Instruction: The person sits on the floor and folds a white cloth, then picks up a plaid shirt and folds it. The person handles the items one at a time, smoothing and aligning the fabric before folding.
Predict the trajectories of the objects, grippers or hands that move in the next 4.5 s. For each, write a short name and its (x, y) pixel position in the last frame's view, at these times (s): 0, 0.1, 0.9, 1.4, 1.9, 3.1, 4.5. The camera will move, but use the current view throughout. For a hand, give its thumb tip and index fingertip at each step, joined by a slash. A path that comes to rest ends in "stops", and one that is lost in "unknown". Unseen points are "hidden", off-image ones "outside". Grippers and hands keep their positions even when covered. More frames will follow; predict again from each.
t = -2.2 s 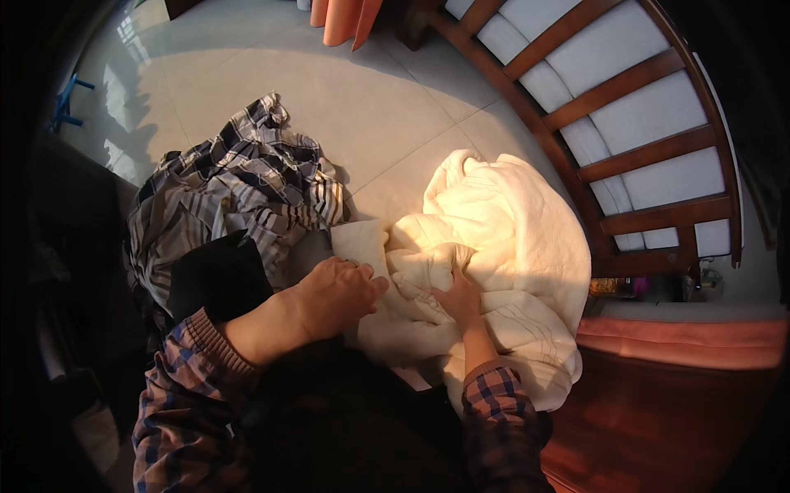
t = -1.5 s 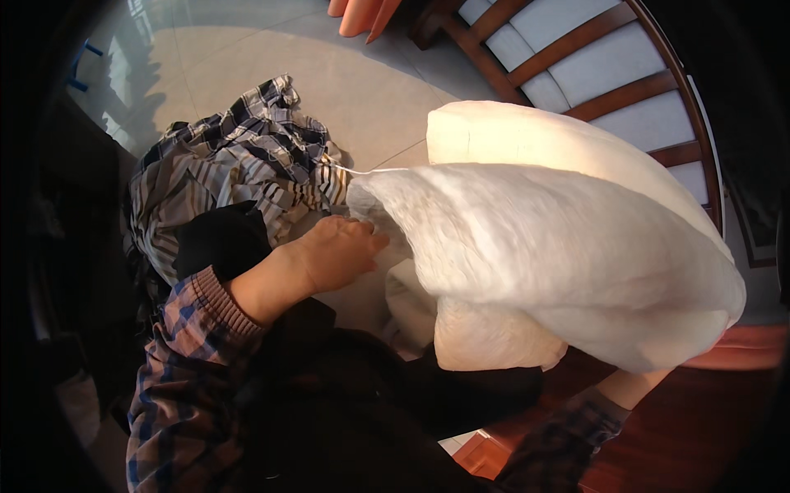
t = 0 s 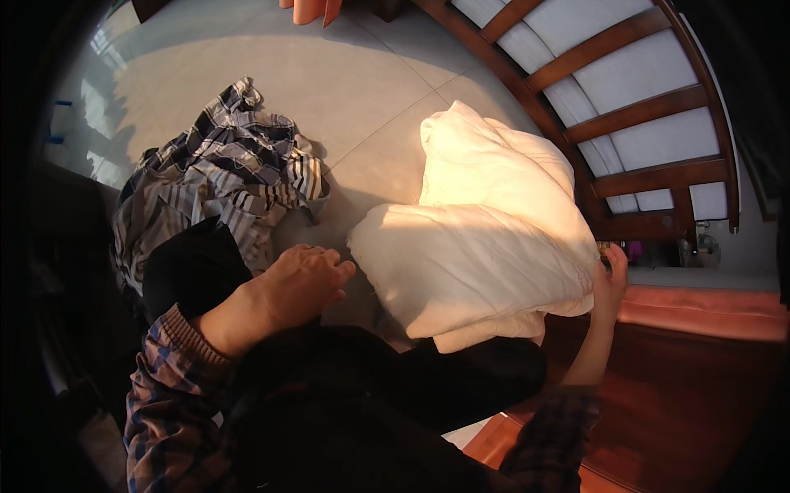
white quilted cloth: (488, 234) (481, 236) (516, 215) (498, 233) (498, 230) (500, 232) (584, 314)
left hand: (336, 295)/(340, 274) (338, 295)/(342, 275) (355, 299)/(361, 278) (350, 300)/(352, 279) (348, 296)/(349, 278) (345, 304)/(350, 282) (360, 283)/(360, 262)
right hand: (595, 264)/(611, 246) (522, 275)/(545, 226) (564, 299)/(561, 304) (555, 312)/(557, 308) (462, 283)/(468, 242) (516, 309)/(512, 305) (721, 414)/(727, 362)

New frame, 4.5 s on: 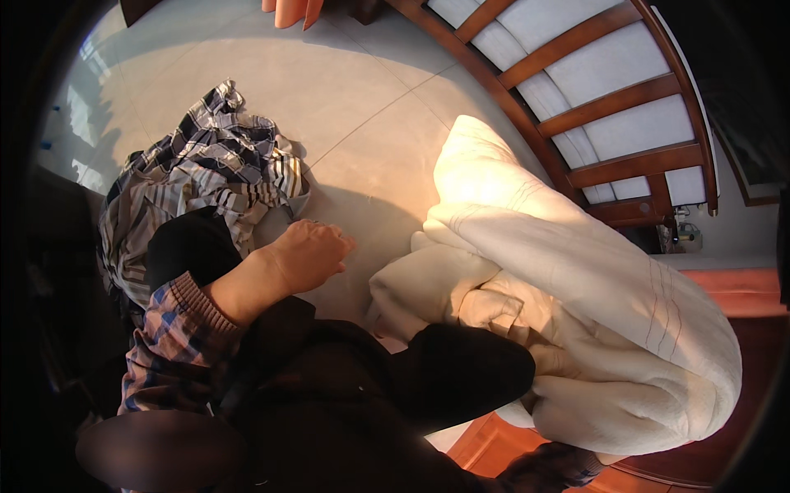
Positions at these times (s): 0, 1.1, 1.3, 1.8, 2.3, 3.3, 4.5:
white quilted cloth: (562, 290) (477, 225) (476, 224) (491, 226) stops
blue and white plaid cloth: (216, 150) (216, 150) (216, 150) (205, 149) (206, 148) (320, 174) (205, 191)
left hand: (339, 270)/(340, 249) (337, 314)/(344, 283) (209, 187)/(212, 176) (228, 172)/(226, 169) (198, 81)/(201, 90) (251, 151)/(250, 151) (290, 121)/(318, 143)
right hand: (716, 377)/(713, 325) (502, 262)/(518, 242) (511, 270)/(528, 263) (382, 246)/(384, 227) (352, 235)/(352, 215) (588, 105)/(551, 81) (371, 107)/(367, 99)

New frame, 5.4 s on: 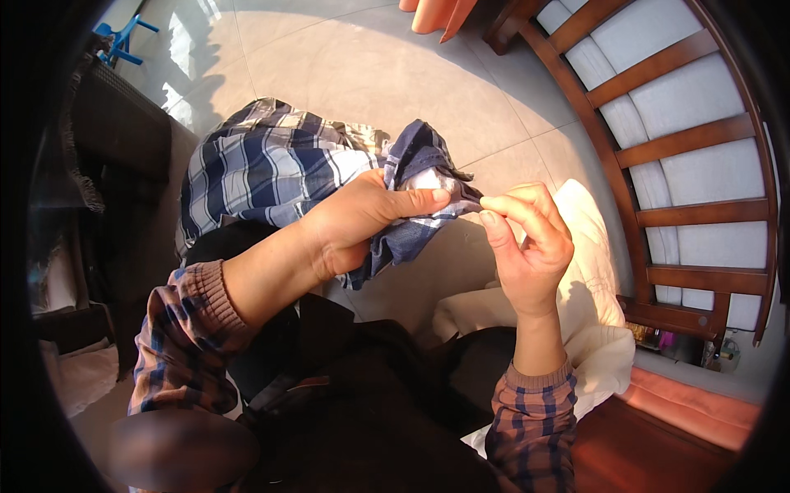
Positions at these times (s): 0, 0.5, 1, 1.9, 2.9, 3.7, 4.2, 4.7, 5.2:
blue and white plaid cloth: (309, 173) (304, 173) (303, 176) (367, 198) (365, 199) (354, 181) (434, 149) (471, 115) (360, 256)
left hand: (448, 197)/(450, 196) (441, 200)/(442, 200) (433, 196)/(431, 200) (397, 171)/(404, 175) (368, 158)/(371, 159) (352, 219)/(350, 195) (300, 185)/(306, 170) unknown
right hand: (487, 211)/(492, 199) (459, 216)/(464, 209) (470, 215)/(472, 207) (540, 197)/(542, 193) (538, 193)/(545, 200) (503, 168)/(492, 148) (732, 227)/(730, 207) (747, 292)/(746, 276) (545, 246)/(563, 204)

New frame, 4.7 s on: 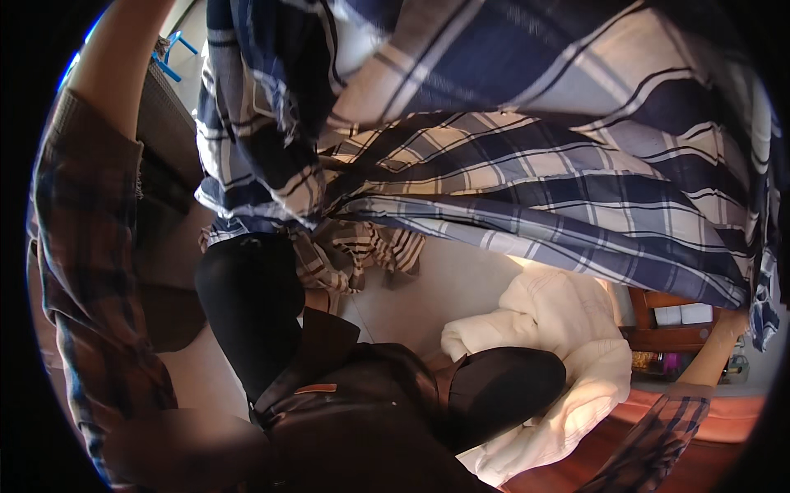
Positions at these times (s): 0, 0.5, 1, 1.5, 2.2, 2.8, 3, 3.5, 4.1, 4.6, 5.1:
blue and white plaid cloth: (481, 148) (399, 243) (399, 243) (400, 239) (457, 216) (376, 207) (386, 198) (415, 229) (410, 220) (391, 224) (425, 228)
left hand: outside (455, 182)/(463, 199) (399, 171)/(388, 174) (329, 122)/(332, 128) (457, 178)/(450, 178) (487, 216)/(485, 227) (468, 195)/(468, 207) (467, 183)/(472, 198) (462, 182)/(462, 195) (470, 199)/(468, 194) (449, 189)/(463, 181)
right hand: (740, 281)/(736, 267) (543, 244)/(556, 214) (528, 203)/(521, 212) (558, 214)/(546, 211) (575, 212)/(566, 208) (590, 207)/(575, 210) (631, 230)/(621, 232) (585, 231)/(587, 218) (607, 222)/(602, 223) (563, 233)/(571, 208) (534, 211)/(528, 202)

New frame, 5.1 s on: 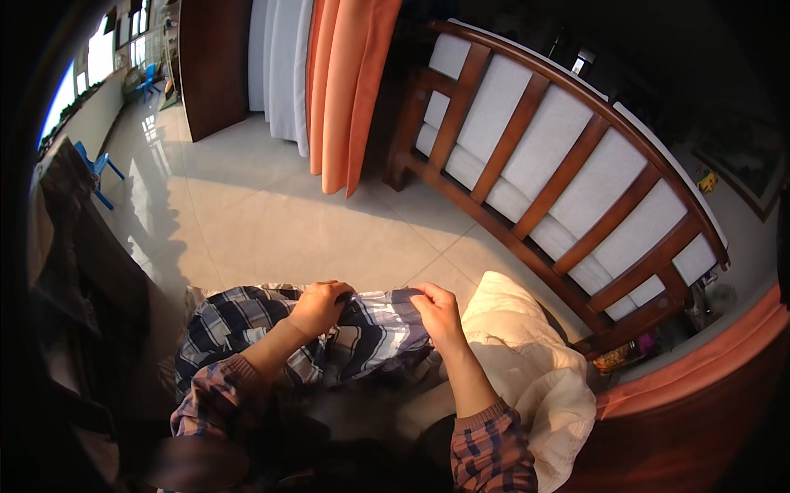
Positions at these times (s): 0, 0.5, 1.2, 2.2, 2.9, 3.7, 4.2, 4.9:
blue and white plaid cloth: (327, 339) (352, 317) (356, 329) (295, 325) (293, 327) (291, 331) (348, 332) (309, 340)
left hand: (339, 301)/(349, 291) (328, 259)/(330, 270) (357, 304)/(353, 283) (389, 309)/(394, 313) (388, 320)/(392, 316) (385, 331)/(391, 318) (322, 289)/(331, 286) (356, 304)/(362, 299)
right hand: (416, 296)/(410, 290) (454, 286)/(448, 287) (482, 277)/(471, 287) (437, 293)/(437, 296) (507, 273)/(502, 277) (467, 281)/(464, 283) (472, 282)/(463, 285) (384, 311)/(382, 295)

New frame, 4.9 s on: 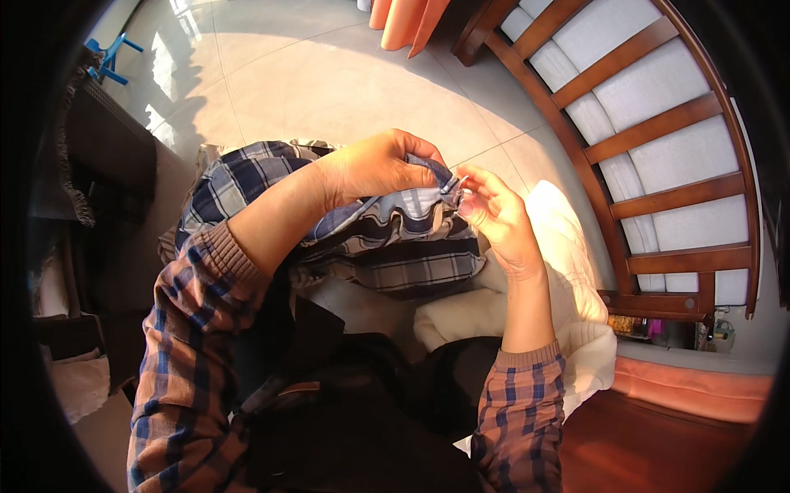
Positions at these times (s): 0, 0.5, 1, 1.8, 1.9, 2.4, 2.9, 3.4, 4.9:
blue and white plaid cloth: (352, 222) (364, 224) (366, 208) (346, 231) (345, 232) (344, 233) (345, 240) (397, 232) (402, 248)
left hand: (435, 184)/(442, 179) (421, 144)/(430, 153) (399, 112)/(409, 126) (438, 184)/(436, 191) (440, 183)/(439, 189) (411, 160)/(416, 163) (441, 159)/(440, 161) (355, 204)/(359, 195) (152, 176)/(159, 174)
right hand: (466, 202)/(463, 179) (443, 193)/(443, 185) (555, 198)/(574, 180) (452, 210)/(450, 172) (441, 207)/(440, 182) (498, 175)/(500, 177) (424, 208)/(444, 167) (632, 185)/(615, 175) (663, 334)/(655, 337)

